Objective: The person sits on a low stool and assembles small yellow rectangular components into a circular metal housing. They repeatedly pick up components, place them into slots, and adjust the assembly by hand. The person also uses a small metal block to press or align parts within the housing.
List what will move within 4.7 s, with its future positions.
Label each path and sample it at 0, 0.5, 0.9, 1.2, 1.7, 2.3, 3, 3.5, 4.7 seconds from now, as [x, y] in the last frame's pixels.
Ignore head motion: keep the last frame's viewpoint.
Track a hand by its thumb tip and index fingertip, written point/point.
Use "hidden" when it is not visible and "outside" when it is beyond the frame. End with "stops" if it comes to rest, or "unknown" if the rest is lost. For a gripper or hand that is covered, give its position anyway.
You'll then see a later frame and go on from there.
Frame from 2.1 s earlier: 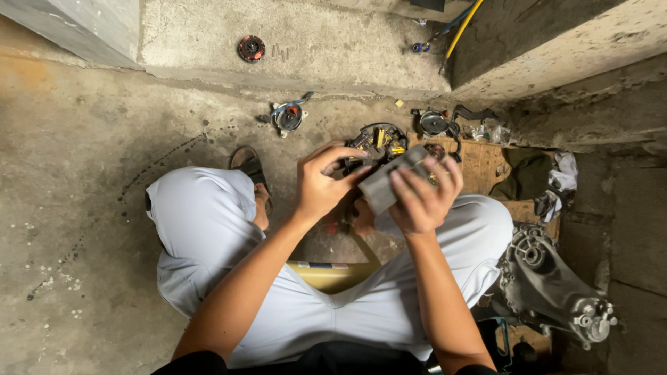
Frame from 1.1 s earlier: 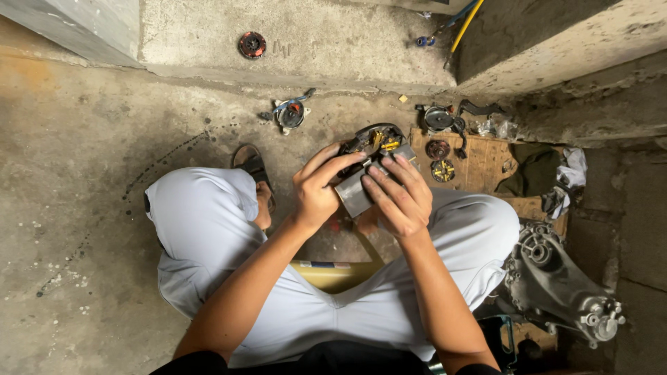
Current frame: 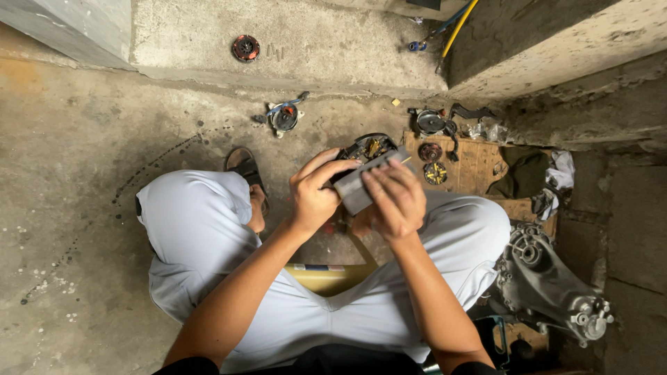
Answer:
gray rectangular block: [372, 180] [369, 186] [364, 187] [363, 191] [371, 191] [374, 189] [374, 190] [376, 188] [385, 180]
right hand: [355, 197]/[369, 172] [358, 189]/[360, 175] [345, 210]/[357, 180] [342, 216]/[355, 181] [350, 217]/[364, 183] [353, 206]/[365, 176] [353, 207]/[363, 179] [341, 221]/[367, 178] [344, 220]/[375, 180]

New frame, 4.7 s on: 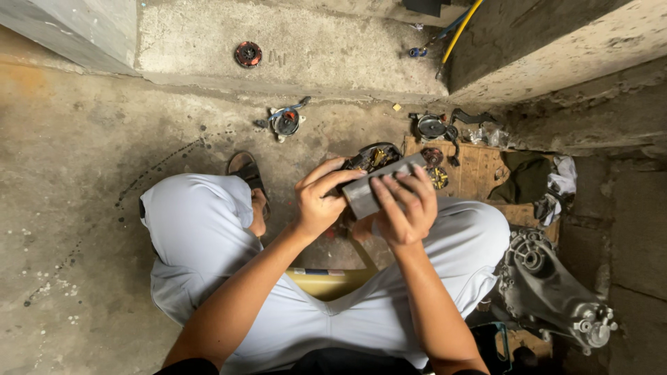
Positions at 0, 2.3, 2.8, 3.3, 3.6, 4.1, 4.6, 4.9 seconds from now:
gray rectangular block: [385, 185] hidden hidden [365, 158] [374, 180] [372, 190] stops
circular metal housing with yellow components: [374, 167] hidden hidden [380, 130] [376, 155] [377, 165] stops

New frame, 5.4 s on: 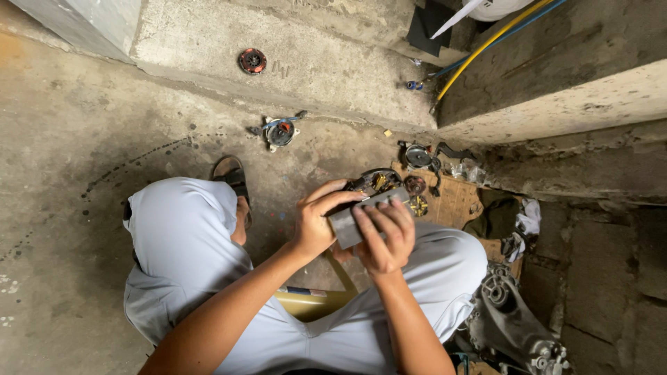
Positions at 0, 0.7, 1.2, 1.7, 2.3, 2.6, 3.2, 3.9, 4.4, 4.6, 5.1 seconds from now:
gray rectangular block: [369, 217] [381, 211] [380, 214] [385, 222] [373, 218] [381, 213] [370, 217] [379, 212] [372, 213] [369, 212] [441, 210]
right hand: [352, 226]/[360, 208] [370, 218]/[367, 203] [374, 216]/[368, 204] [376, 225]/[372, 210] [368, 220]/[366, 206] [368, 220]/[366, 205] [368, 223]/[364, 206] [366, 219]/[364, 204] [367, 214]/[367, 199] [361, 218]/[364, 200] [438, 208]/[442, 201]

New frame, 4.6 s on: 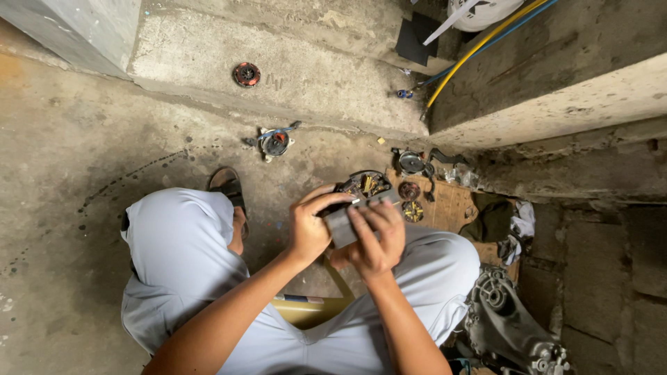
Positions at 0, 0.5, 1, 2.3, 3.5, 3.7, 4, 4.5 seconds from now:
gray rectangular block: [363, 218] [433, 214] [431, 232] [415, 233] [380, 220] [385, 214] [385, 211] [389, 204]
circular metal housing with yellow components: [366, 194] [366, 196] [368, 199] [377, 202] [374, 198] [372, 192] stops
left hand: [341, 211]/[347, 196] [352, 208]/[349, 198] [350, 206]/[351, 195] [360, 216]/[357, 205] [352, 205]/[350, 199] [354, 208]/[355, 191] stops
right hand: [354, 224]/[357, 206] [429, 211]/[433, 205] [415, 226]/[423, 206] [403, 226]/[402, 215] [368, 215]/[378, 203] [370, 207]/[379, 199] [371, 206]/[379, 200] [373, 198]/[378, 196]

